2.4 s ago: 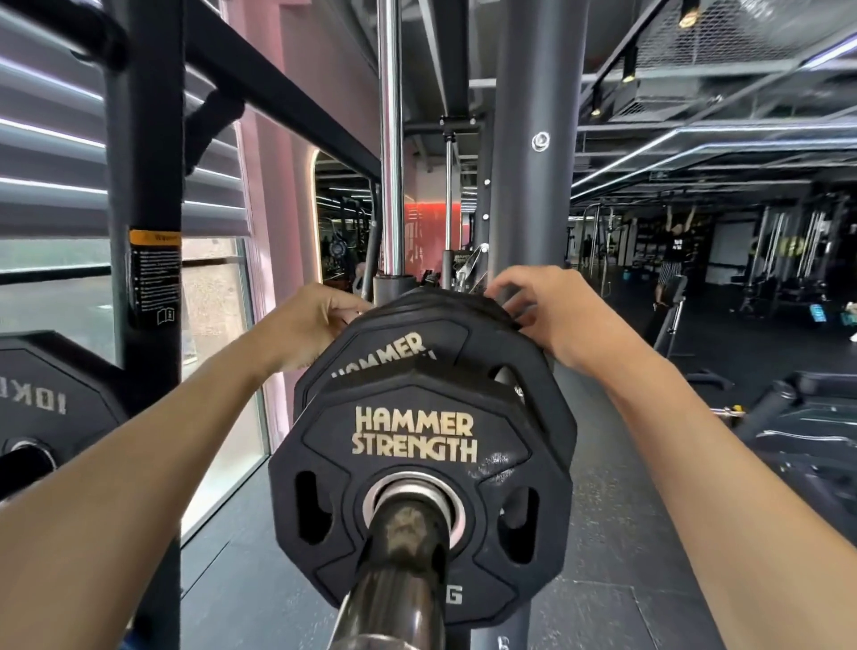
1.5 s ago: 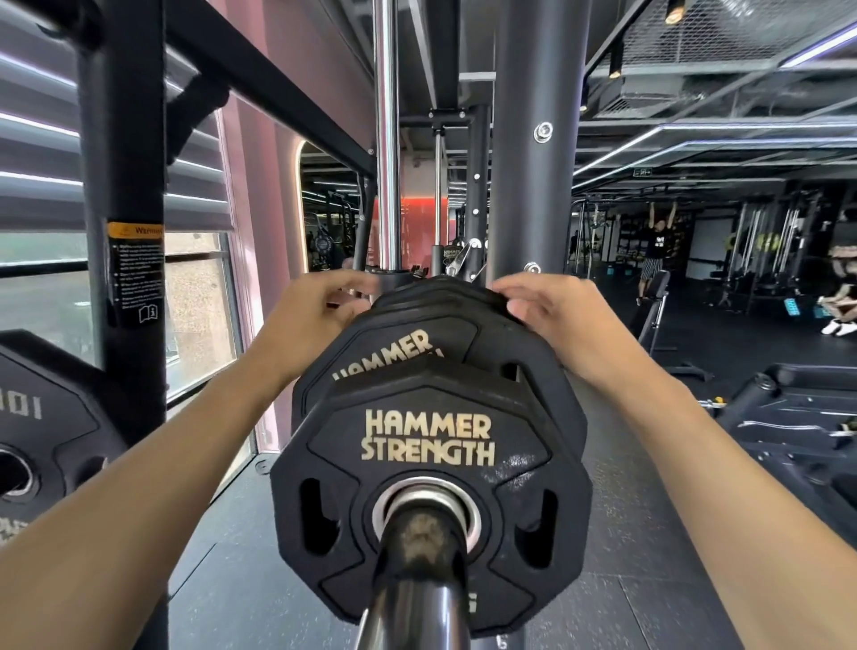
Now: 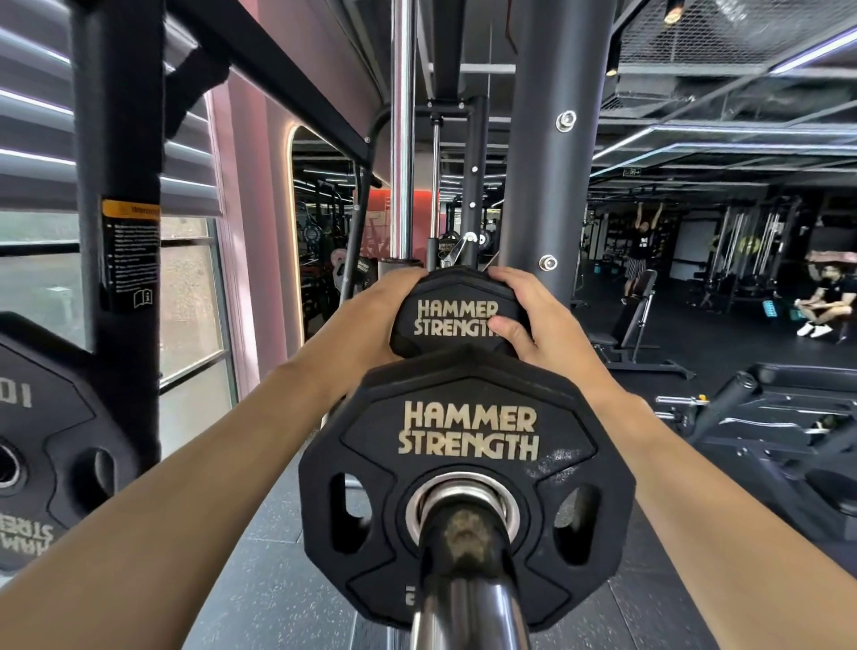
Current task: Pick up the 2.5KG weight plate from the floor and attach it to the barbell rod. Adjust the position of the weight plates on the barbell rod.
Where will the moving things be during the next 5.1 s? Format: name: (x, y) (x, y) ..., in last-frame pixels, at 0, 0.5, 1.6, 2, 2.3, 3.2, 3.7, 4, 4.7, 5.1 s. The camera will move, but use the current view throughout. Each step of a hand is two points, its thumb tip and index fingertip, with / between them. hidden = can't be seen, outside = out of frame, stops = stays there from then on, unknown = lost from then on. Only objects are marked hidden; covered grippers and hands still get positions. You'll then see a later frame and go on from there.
small black 2.5KG weight plate: (466, 489) (466, 489) (460, 457) (460, 407) (457, 379) (457, 381) (458, 381) (460, 377) (406, 372) (406, 372)
larger black Hammer Strength weight plate: (458, 324) (460, 323) (457, 301) stops
left hand: (432, 350)/(433, 272) (444, 349)/(443, 273) (433, 534)/(441, 333) (435, 446)/(433, 297) (435, 418)/(425, 271) (435, 412)/(426, 267) (434, 409)/(427, 265) (434, 413)/(420, 269) (680, 461)/(618, 340) outside
right hand: (493, 317)/(491, 271) (499, 324)/(496, 273) (480, 476)/(463, 292) (481, 462)/(496, 270) (476, 426)/(486, 260) (485, 414)/(471, 252) (484, 413)/(470, 252) (487, 416)/(465, 254) (721, 480)/(722, 364) outside

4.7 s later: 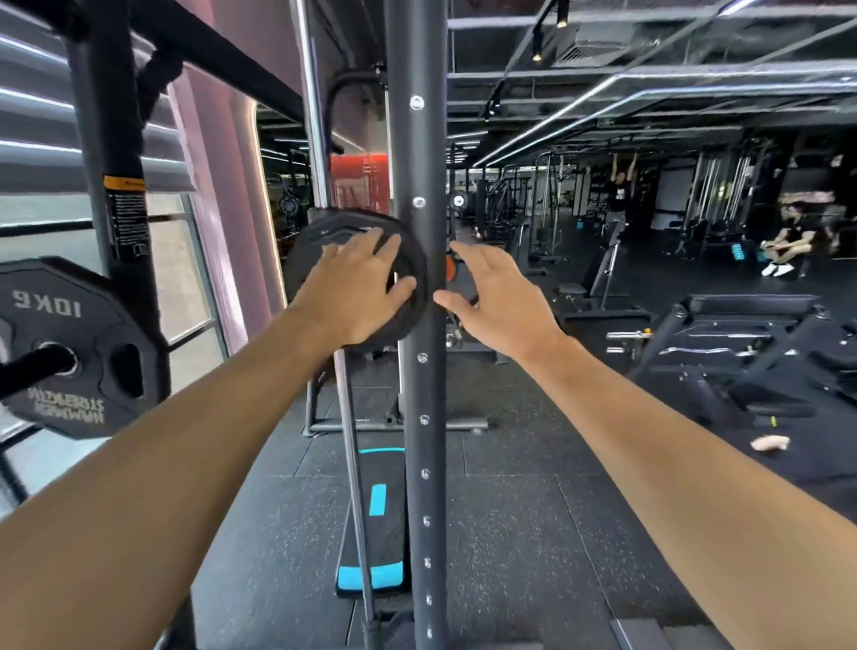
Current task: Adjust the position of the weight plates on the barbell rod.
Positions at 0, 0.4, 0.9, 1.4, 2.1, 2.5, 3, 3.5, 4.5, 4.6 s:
left hand: (412, 279)/(396, 230) (563, 357)/(510, 311) (580, 367)/(542, 333) (578, 344)/(551, 324) (589, 309)/(566, 298) (565, 300)/(545, 292) (533, 277)/(517, 275) (537, 266)/(523, 264) (483, 248)/(469, 249) (477, 246)/(462, 247)
right hand: (438, 290)/(455, 240) (616, 346)/(629, 309) (608, 359)/(621, 337) (601, 339)/(615, 326) (602, 307)/(606, 299) (573, 298)/(576, 292) (540, 277)/(542, 273) (544, 263)/(543, 261) (485, 245)/(480, 241) (480, 243)/(473, 240)

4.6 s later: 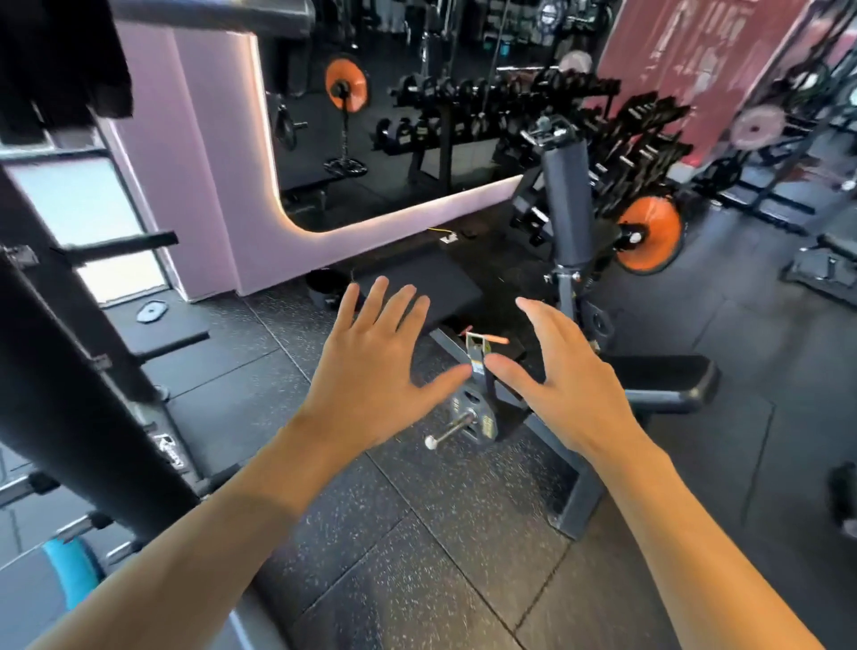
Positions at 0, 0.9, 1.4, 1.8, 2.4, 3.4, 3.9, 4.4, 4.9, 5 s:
left hand: (464, 364)/(418, 301) (208, 84)/outside outside (28, 46)/outside outside outside outside outside outside outside
right hand: (493, 357)/(517, 293) (297, 56)/outside outside outside outside outside outside outside outside outside

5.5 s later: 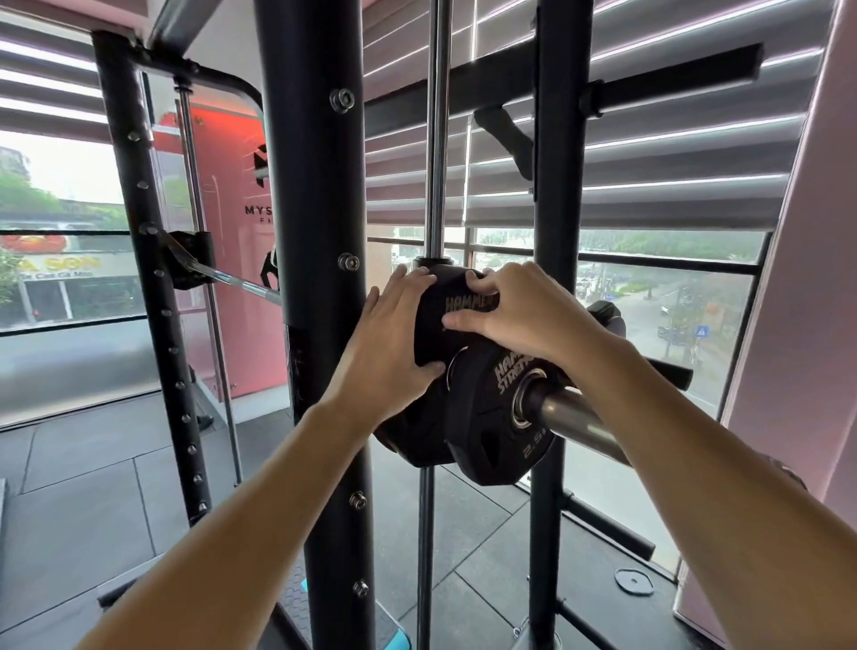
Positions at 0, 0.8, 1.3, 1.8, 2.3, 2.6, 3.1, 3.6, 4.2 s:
small black 2.5KG weight plate: (506, 405) (506, 405) (506, 405) (506, 405) (516, 399) (504, 396) (480, 386) (471, 385) (471, 386)
larger black Hammer Strength weight plate: (442, 351) (442, 354) (441, 354) (461, 356) (457, 365) (457, 365) (438, 365) (429, 363) (431, 364)
left hand: (443, 352)/(432, 275) (437, 331)/(433, 276) (434, 332)/(431, 277) (485, 356)/(477, 299) (510, 407)/(489, 324) (493, 397)/(470, 321) (442, 286)/(444, 266) (425, 295)/(434, 273) (424, 294)/(433, 274)
right hand: (442, 319)/(462, 293) (462, 301)/(468, 269) (461, 300)/(467, 265) (490, 291)/(478, 277) (512, 413)/(532, 281) (488, 430)/(528, 280) (460, 409)/(515, 279) (450, 401)/(504, 284) (450, 402)/(498, 292)

